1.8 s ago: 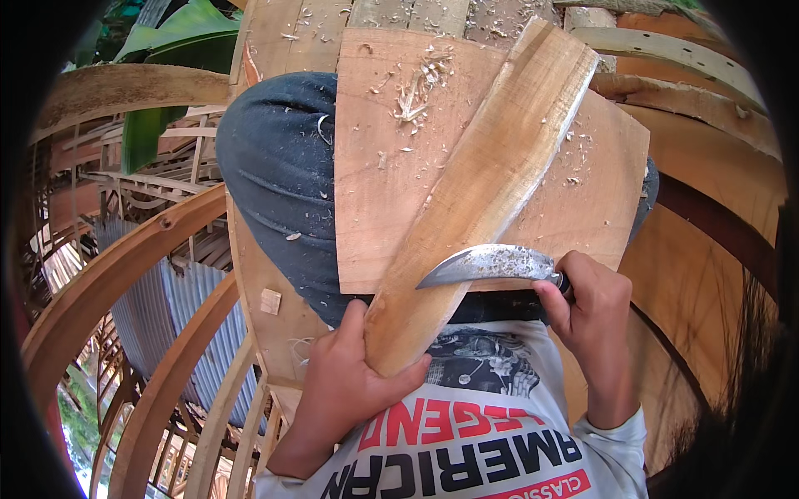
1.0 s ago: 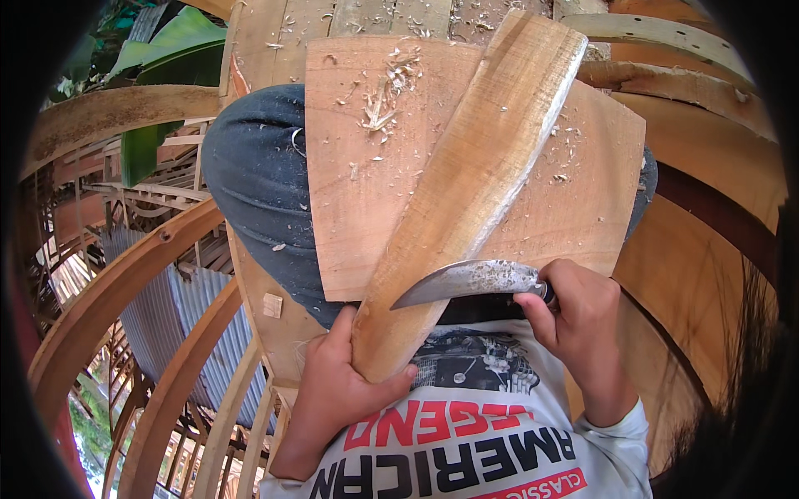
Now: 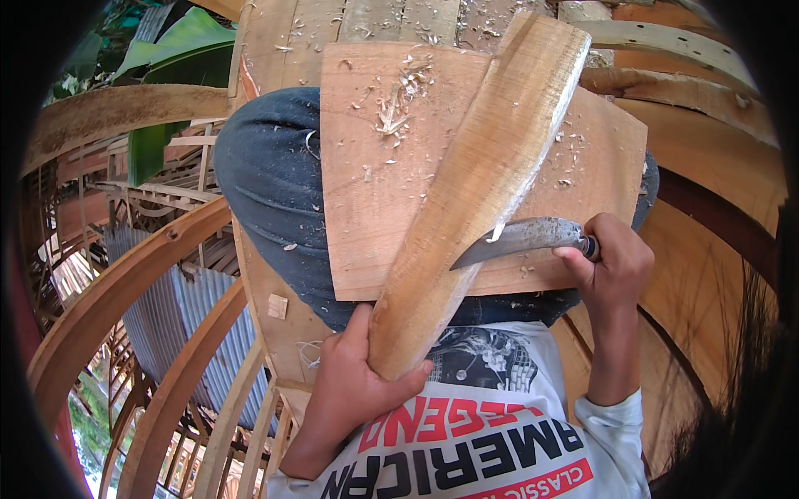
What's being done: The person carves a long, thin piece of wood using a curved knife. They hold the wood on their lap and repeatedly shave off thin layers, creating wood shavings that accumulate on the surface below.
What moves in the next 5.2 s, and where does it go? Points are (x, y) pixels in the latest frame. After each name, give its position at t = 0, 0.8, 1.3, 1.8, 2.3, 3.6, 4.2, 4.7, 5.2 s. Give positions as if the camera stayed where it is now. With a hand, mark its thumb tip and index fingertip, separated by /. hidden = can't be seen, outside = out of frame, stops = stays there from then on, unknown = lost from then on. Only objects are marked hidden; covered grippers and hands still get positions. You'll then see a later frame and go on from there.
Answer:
long wooden slat: (477, 192) (465, 195) (456, 195) (453, 189) (454, 174) (472, 169) (460, 167) (449, 161) (444, 157)
curved knife: (544, 232) (496, 278) (516, 260) (509, 258) (502, 260) (532, 229) (605, 154) (586, 171) (510, 193)
left hand: (424, 365)/(394, 315) (414, 368)/(380, 317) (412, 371)/(376, 317) (411, 367)/(376, 302) (421, 352)/(383, 298) (435, 347)/(393, 290) (424, 345)/(390, 295) (421, 344)/(390, 300) (417, 345)/(387, 303)
right hand: (547, 242)/(598, 248) (526, 321)/(534, 293) (541, 306)/(549, 280) (551, 326)/(534, 295) (553, 312)/(537, 279) (577, 291)/(555, 266) (591, 227)/(599, 201) (576, 232)/(582, 206) (544, 256)/(543, 230)

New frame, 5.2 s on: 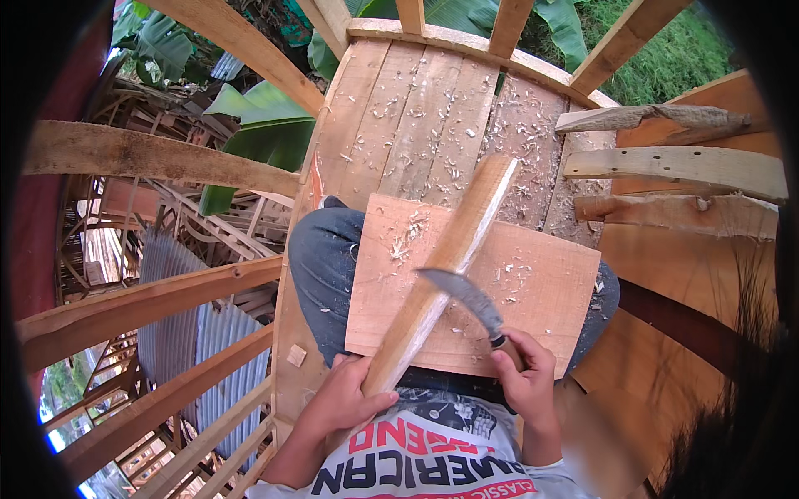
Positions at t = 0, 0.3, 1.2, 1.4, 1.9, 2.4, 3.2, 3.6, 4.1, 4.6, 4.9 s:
long wooden slat: (441, 272) (437, 273) (433, 271) (435, 270) (435, 271) (441, 267) (441, 272) (440, 272) (425, 270) (384, 300) (405, 307)
curved knife: (478, 303) (489, 312) (448, 324) (446, 323) (494, 276) (462, 304) (495, 273) (563, 250) (499, 301) (478, 307) (451, 320)
left hand: (394, 399)/(381, 367) (389, 400)/(378, 370) (387, 398)/(377, 370) (387, 398)/(379, 372) (390, 398)/(378, 370) (394, 397)/(379, 367) (397, 398)/(380, 367) (391, 397)/(381, 366) (367, 396)/(374, 378) (322, 408)/(342, 395) (343, 419)/(361, 404)
right hand: (497, 351)/(499, 332) (511, 361)/(507, 339) (483, 370)/(477, 350) (485, 361)/(482, 342) (502, 335)/(501, 318) (481, 365)/(476, 345) (504, 337)/(499, 325) (554, 310)/(550, 299) (504, 328)/(518, 337) (490, 327)/(514, 337) (464, 337)/(492, 342)

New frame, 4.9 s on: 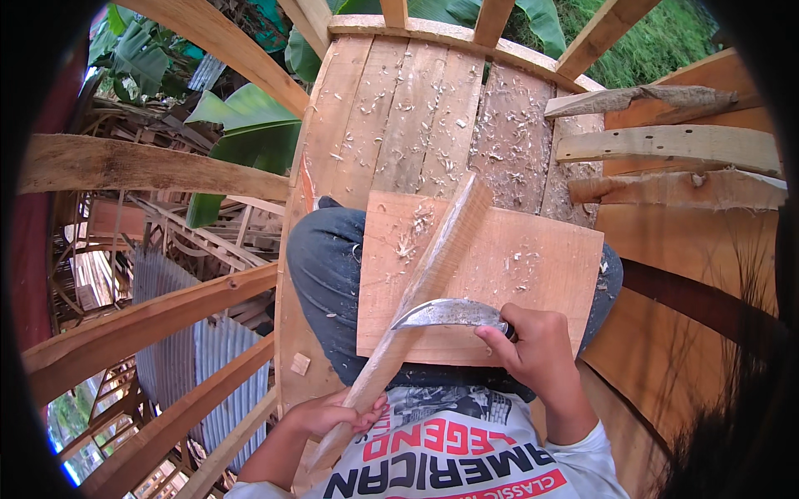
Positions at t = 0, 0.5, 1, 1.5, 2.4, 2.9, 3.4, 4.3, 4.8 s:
long wooden slat: (413, 304) (451, 293) (444, 317) (457, 310) (453, 317) (449, 326) (453, 324) (455, 337) (438, 308)
curved knife: (464, 313) (470, 307) (566, 216) (477, 320) (496, 300) (497, 304) (567, 224) (612, 200) (505, 336)
left hand: (360, 425)/(376, 408) (376, 430)/(382, 413) (382, 433)/(390, 414) (385, 432)/(395, 411) (385, 428)/(391, 403) (386, 430)/(390, 404) (388, 429)/(383, 402) (374, 438)/(389, 417) (385, 422)/(378, 398)
right hand: (480, 329)/(508, 331) (477, 325)/(514, 327) (569, 240)/(592, 266) (477, 336)/(520, 331) (495, 311)/(542, 305) (497, 319)/(540, 317) (565, 244)/(589, 267) (598, 213)/(611, 249) (505, 350)/(544, 352)

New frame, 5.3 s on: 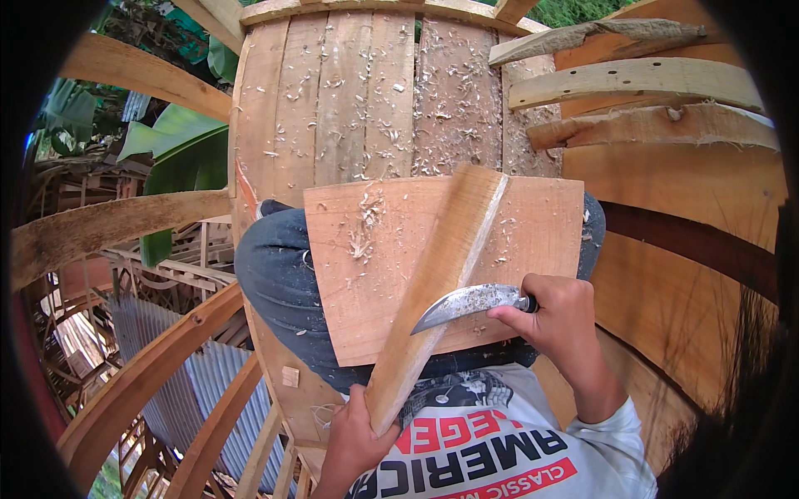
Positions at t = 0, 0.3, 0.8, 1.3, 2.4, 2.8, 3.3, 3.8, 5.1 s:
long wooden slat: (434, 292) (435, 290) (445, 302) (436, 301) (432, 315) (428, 314) (436, 325) (418, 308) (422, 306)
curved knife: (482, 297) (488, 282) (574, 184) (500, 250) (510, 245) (505, 221) (538, 209) (461, 296) (444, 305)
left hand: (396, 421)/(370, 396) (396, 424)/(369, 397) (397, 428)/(372, 399) (397, 428)/(371, 397) (384, 429)/(385, 400) (387, 430)/(391, 394) (382, 428)/(392, 402) (366, 425)/(387, 400) (369, 429)/(385, 399)
right hand: (485, 317)/(533, 307) (492, 299)/(545, 288) (569, 211)/(594, 233) (505, 264)/(553, 258) (510, 262)/(545, 263) (507, 236)/(551, 234) (542, 227)/(569, 243) (467, 313)/(514, 294) (455, 322)/(506, 302)

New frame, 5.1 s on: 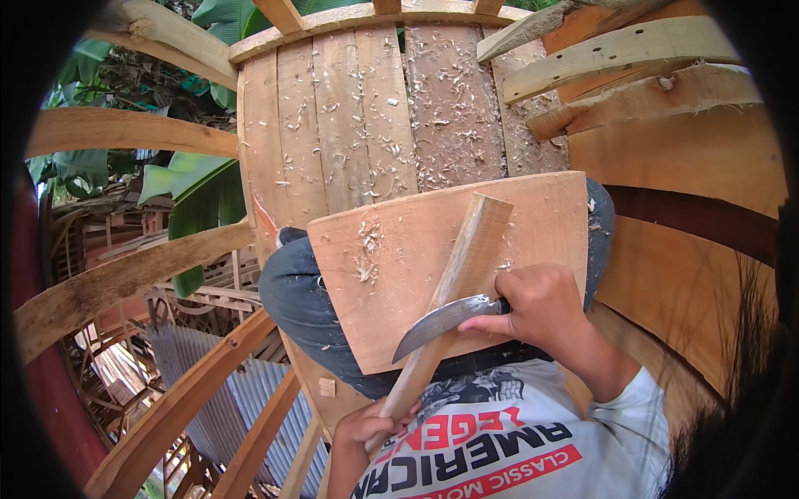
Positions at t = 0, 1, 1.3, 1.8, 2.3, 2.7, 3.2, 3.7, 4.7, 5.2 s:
long wooden slat: (443, 312) (435, 308) (433, 304) (445, 308) (461, 307) (456, 302) (456, 312) (430, 293) (439, 301) (448, 301)
curved knife: (454, 313) (460, 300) (460, 279) (463, 315) (541, 175) (470, 319) (564, 215) (502, 307) (508, 274) (501, 301)
left hand: (398, 433)/(413, 403) (398, 427)/(409, 414) (407, 429)/(408, 418) (403, 426)/(420, 403) (417, 426)/(424, 401) (410, 429)/(424, 405) (415, 427)/(418, 405) (412, 409)/(376, 394) (402, 412)/(367, 395) (406, 416)/(378, 400)
right hand: (465, 329)/(516, 304) (465, 315)/(517, 291) (465, 293)/(523, 269) (478, 321)/(533, 300) (531, 219)/(578, 229) (476, 336)/(530, 311) (561, 231)/(593, 241) (503, 325)/(541, 311) (511, 296)/(553, 293) (516, 298)/(560, 292)

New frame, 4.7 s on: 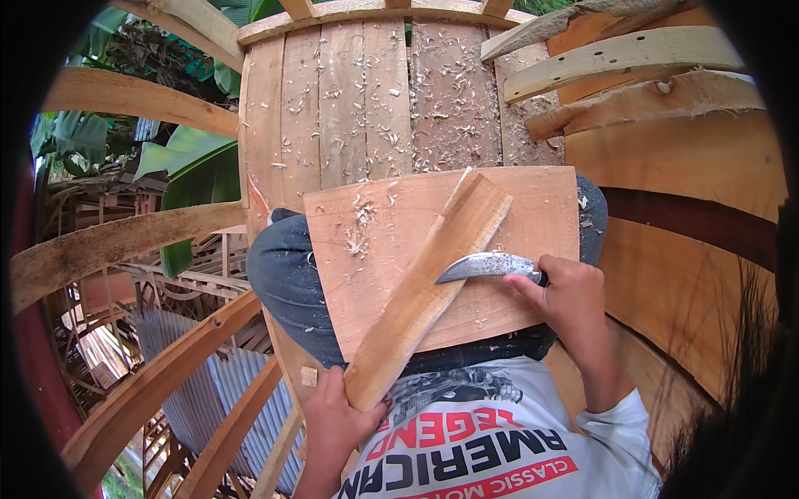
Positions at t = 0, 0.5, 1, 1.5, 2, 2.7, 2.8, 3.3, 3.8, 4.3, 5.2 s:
long wooden slat: (428, 289) (437, 290) (447, 293) (450, 293) (440, 301) (425, 297) (423, 295) (411, 299) (399, 300) (404, 307) (398, 281)
curved knife: (499, 264) (491, 291) (490, 305) (493, 305) (597, 136) (513, 221) (503, 231) (533, 195) (510, 196) (561, 155) (514, 217)
left hand: (385, 402)/(350, 382) (389, 406)/(361, 387) (400, 411)/(369, 393) (406, 410)/(370, 391) (402, 411)/(368, 393) (403, 407)/(368, 389) (403, 406)/(368, 389) (399, 408)/(369, 388) (389, 410)/(370, 387) (386, 415)/(367, 385) (388, 414)/(365, 373)
right hand: (502, 286)/(543, 286) (507, 288)/(550, 286) (496, 318)/(542, 311) (507, 306)/(554, 303) (592, 168)/(615, 205) (513, 248)/(557, 249) (512, 251)/(555, 254) (554, 207)/(580, 230) (529, 226)/(554, 241) (551, 184)/(570, 210) (503, 251)/(490, 225)

